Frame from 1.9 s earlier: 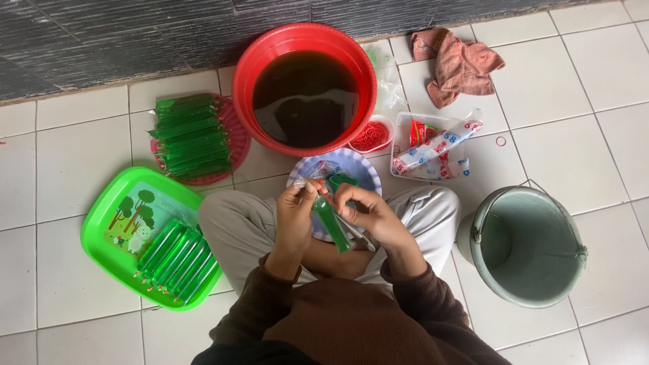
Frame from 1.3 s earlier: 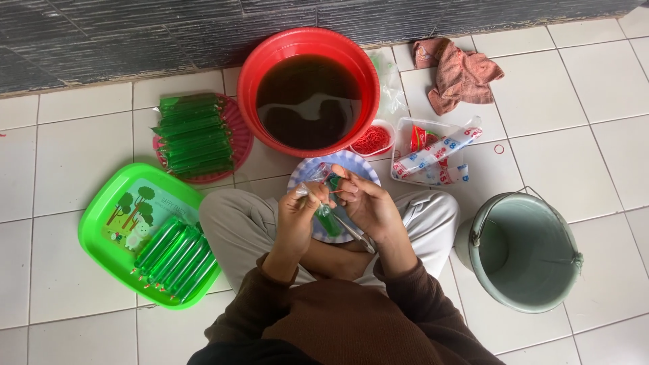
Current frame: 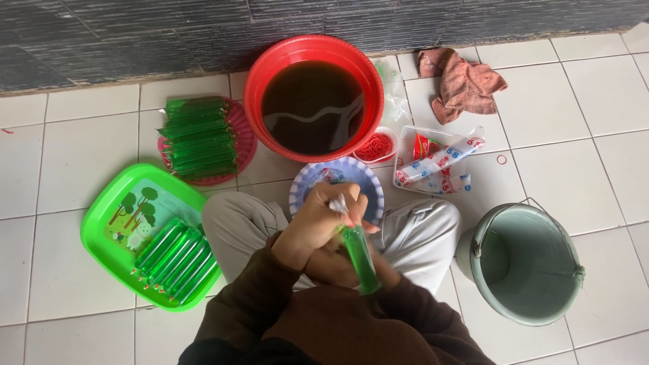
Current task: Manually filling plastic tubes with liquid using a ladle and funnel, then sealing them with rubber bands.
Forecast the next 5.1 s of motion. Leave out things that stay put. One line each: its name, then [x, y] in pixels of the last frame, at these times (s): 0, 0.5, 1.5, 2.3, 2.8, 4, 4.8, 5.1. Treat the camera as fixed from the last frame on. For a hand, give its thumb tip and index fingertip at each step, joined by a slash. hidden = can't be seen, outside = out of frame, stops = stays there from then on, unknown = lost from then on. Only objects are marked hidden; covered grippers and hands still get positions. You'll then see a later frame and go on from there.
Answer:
green liquid-filled plastic tube: [358, 253] [361, 230] [331, 198] [332, 202] [316, 184] [337, 192] [335, 195] [341, 193]
left hand: [365, 229]/[362, 223] [368, 209]/[361, 212] [351, 177]/[344, 187] [329, 168]/[329, 169] [299, 162]/[304, 168] [335, 198]/[337, 190] [330, 199]/[340, 190] [342, 191]/[342, 187]
right hand: [355, 230]/[347, 237] [337, 243]/[333, 253] [378, 180]/[367, 190] [322, 193]/[326, 196] [345, 197]/[335, 207] [342, 198]/[345, 196] [345, 198]/[345, 199] [347, 187]/[347, 182]

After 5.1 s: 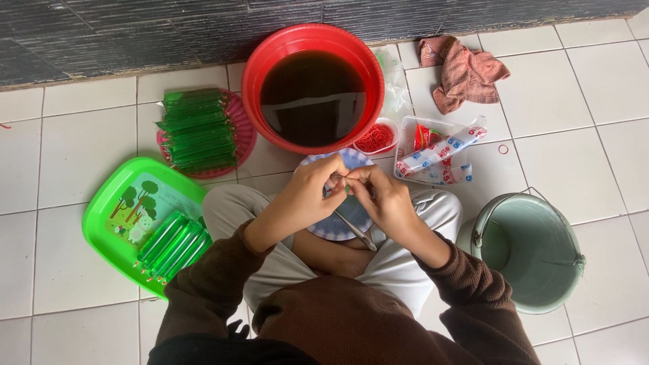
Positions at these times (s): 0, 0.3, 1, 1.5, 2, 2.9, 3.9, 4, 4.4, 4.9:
green liquid-filled plastic tube: [343, 189] [343, 194] [344, 189] [346, 186] [340, 190] [337, 185] [356, 224] [346, 217] [342, 184] [328, 185]
left hand: [344, 186]/[343, 182] [352, 183]/[347, 182] [353, 182]/[343, 178] [343, 179]/[340, 179] [325, 175]/[333, 179] [324, 174]/[319, 170] [340, 198]/[335, 202] [334, 194]/[329, 196] [320, 171]/[330, 174] [319, 177]/[308, 179]
right hand: [348, 182]/[348, 177] [349, 182]/[346, 183] [349, 174]/[357, 165] [361, 173]/[380, 157] [334, 176]/[350, 147] [340, 168]/[350, 158] [367, 204]/[378, 211] [365, 195]/[370, 176] [348, 162]/[337, 123] [337, 179]/[346, 127]

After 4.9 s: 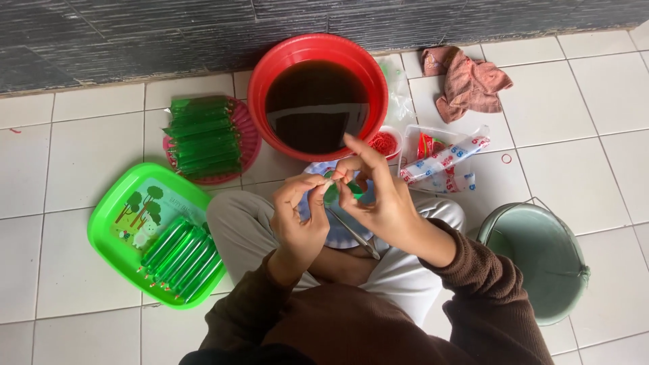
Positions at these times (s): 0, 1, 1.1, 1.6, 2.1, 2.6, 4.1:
green liquid-filled plastic tube: [332, 192] [335, 203] [335, 207] [256, 200] [173, 257] [186, 260] hidden
left hand: [322, 184]/[312, 186] [323, 189]/[305, 181] [314, 189]/[298, 182] [207, 223]/[209, 211] [147, 287]/[141, 284] [181, 289]/[160, 279] [417, 194]/[412, 184]
right hand: [341, 186]/[349, 135] [380, 146]/[387, 125] [375, 153]/[366, 158] [292, 194]/[286, 191] [193, 242]/[201, 227] [207, 245]/[210, 225] [438, 185]/[441, 175]

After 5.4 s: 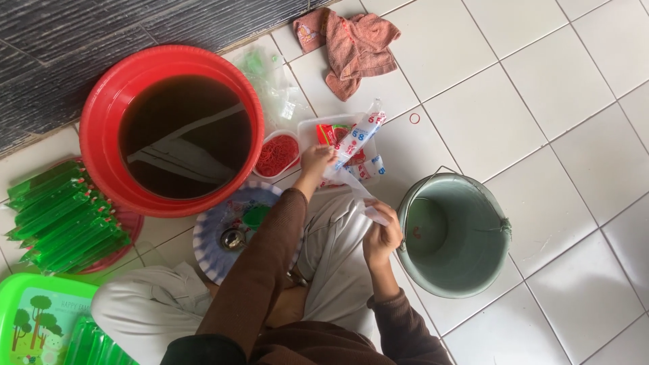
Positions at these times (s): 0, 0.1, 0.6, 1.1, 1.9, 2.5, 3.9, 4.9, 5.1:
clear plastic tube sleeve: [360, 193] [365, 195] [297, 228] [223, 243] [170, 312] [175, 314] hidden hidden hidden
green plastic funnel: [257, 216] [257, 216] [257, 216] [256, 220] [184, 284] [194, 281] [205, 310] [136, 290] [146, 277]
small metal ladle: [234, 240] [234, 240] [234, 240] [234, 240] [234, 240] [234, 240] [234, 240] [255, 227] [241, 167]
left hand: [334, 150]/[328, 146] [343, 152]/[333, 152] [289, 191]/[303, 190] [230, 250]/[226, 249] [187, 299]/[188, 298] [190, 306]/[196, 308] [215, 306]/[204, 292] [132, 299]/[89, 281] [149, 287]/[105, 265]
right hand: [374, 209]/[364, 212] [381, 213]/[371, 215] [301, 255]/[289, 257] [278, 237]/[264, 215] [203, 311]/[208, 308] [214, 307]/[221, 304] [222, 317]/[202, 337] [281, 235]/[287, 231] [267, 194]/[267, 183]

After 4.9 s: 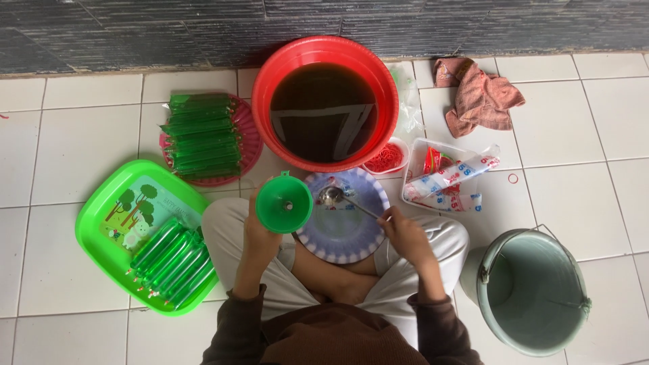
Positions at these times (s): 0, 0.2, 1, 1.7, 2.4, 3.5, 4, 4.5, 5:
clear plastic tube sleeve: hidden hidden hidden [319, 200] hidden hidden [309, 193] [322, 183] [313, 174]
green plastic funnel: [284, 204] [284, 199] [300, 188] [320, 179] [310, 165] [298, 157] [313, 165] [317, 148] [307, 138]
small metal ladle: [358, 206] [372, 150] [360, 124] [359, 154] [366, 170] [364, 142] [367, 137] [360, 148] [358, 149]
left hand: [284, 208]/[268, 178] [289, 207]/[268, 174] [307, 203]/[269, 167] [329, 194]/[291, 158] [322, 175]/[273, 139] [299, 170]/[261, 137] [316, 180]/[274, 152] [325, 166]/[287, 137] [314, 154]/[269, 117]
right hand: [381, 221]/[385, 220] [387, 181]/[387, 173] [373, 138]/[370, 136] [393, 160]/[383, 162] [411, 204]/[405, 186] [370, 154]/[364, 156] [383, 151]/[375, 147] [394, 176]/[377, 162] [394, 192]/[380, 159]

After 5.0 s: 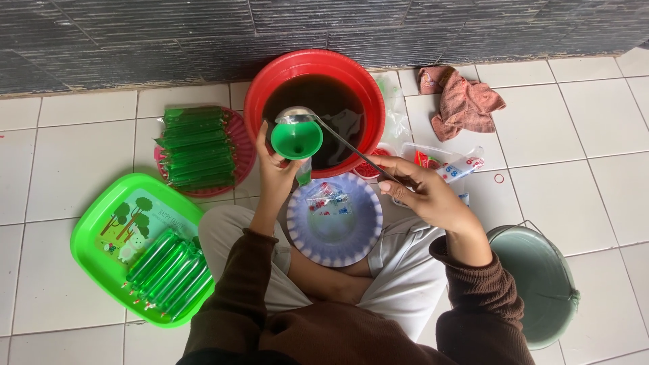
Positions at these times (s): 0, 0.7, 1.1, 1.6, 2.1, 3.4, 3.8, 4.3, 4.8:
clear plastic tube sleeve: [304, 173] [294, 170] [298, 175] [300, 191] [309, 182] [305, 185] [306, 187] [306, 189] [309, 183]
green plastic funnel: [297, 139] [288, 135] [293, 144] [299, 155] [305, 153] [303, 157] [304, 159] [309, 153] [309, 152]
small metal ladle: [343, 141] [358, 143] [350, 150] [350, 137] [348, 154] [354, 154] [361, 143] [346, 149] [344, 150]
left hand: [305, 154]/[260, 120] [292, 150]/[242, 116] [291, 161]/[260, 130] [304, 169]/[278, 141] [309, 167]/[282, 133] [306, 166]/[284, 140] [307, 167]/[283, 140] [312, 168]/[291, 134] [317, 164]/[289, 131]
right hand: [380, 184]/[366, 153] [361, 162]/[362, 155] [361, 161]/[356, 159] [380, 159]/[367, 146] [388, 193]/[370, 165] [368, 163]/[364, 161] [379, 160]/[372, 150] [386, 177]/[368, 159] [397, 194]/[377, 169]

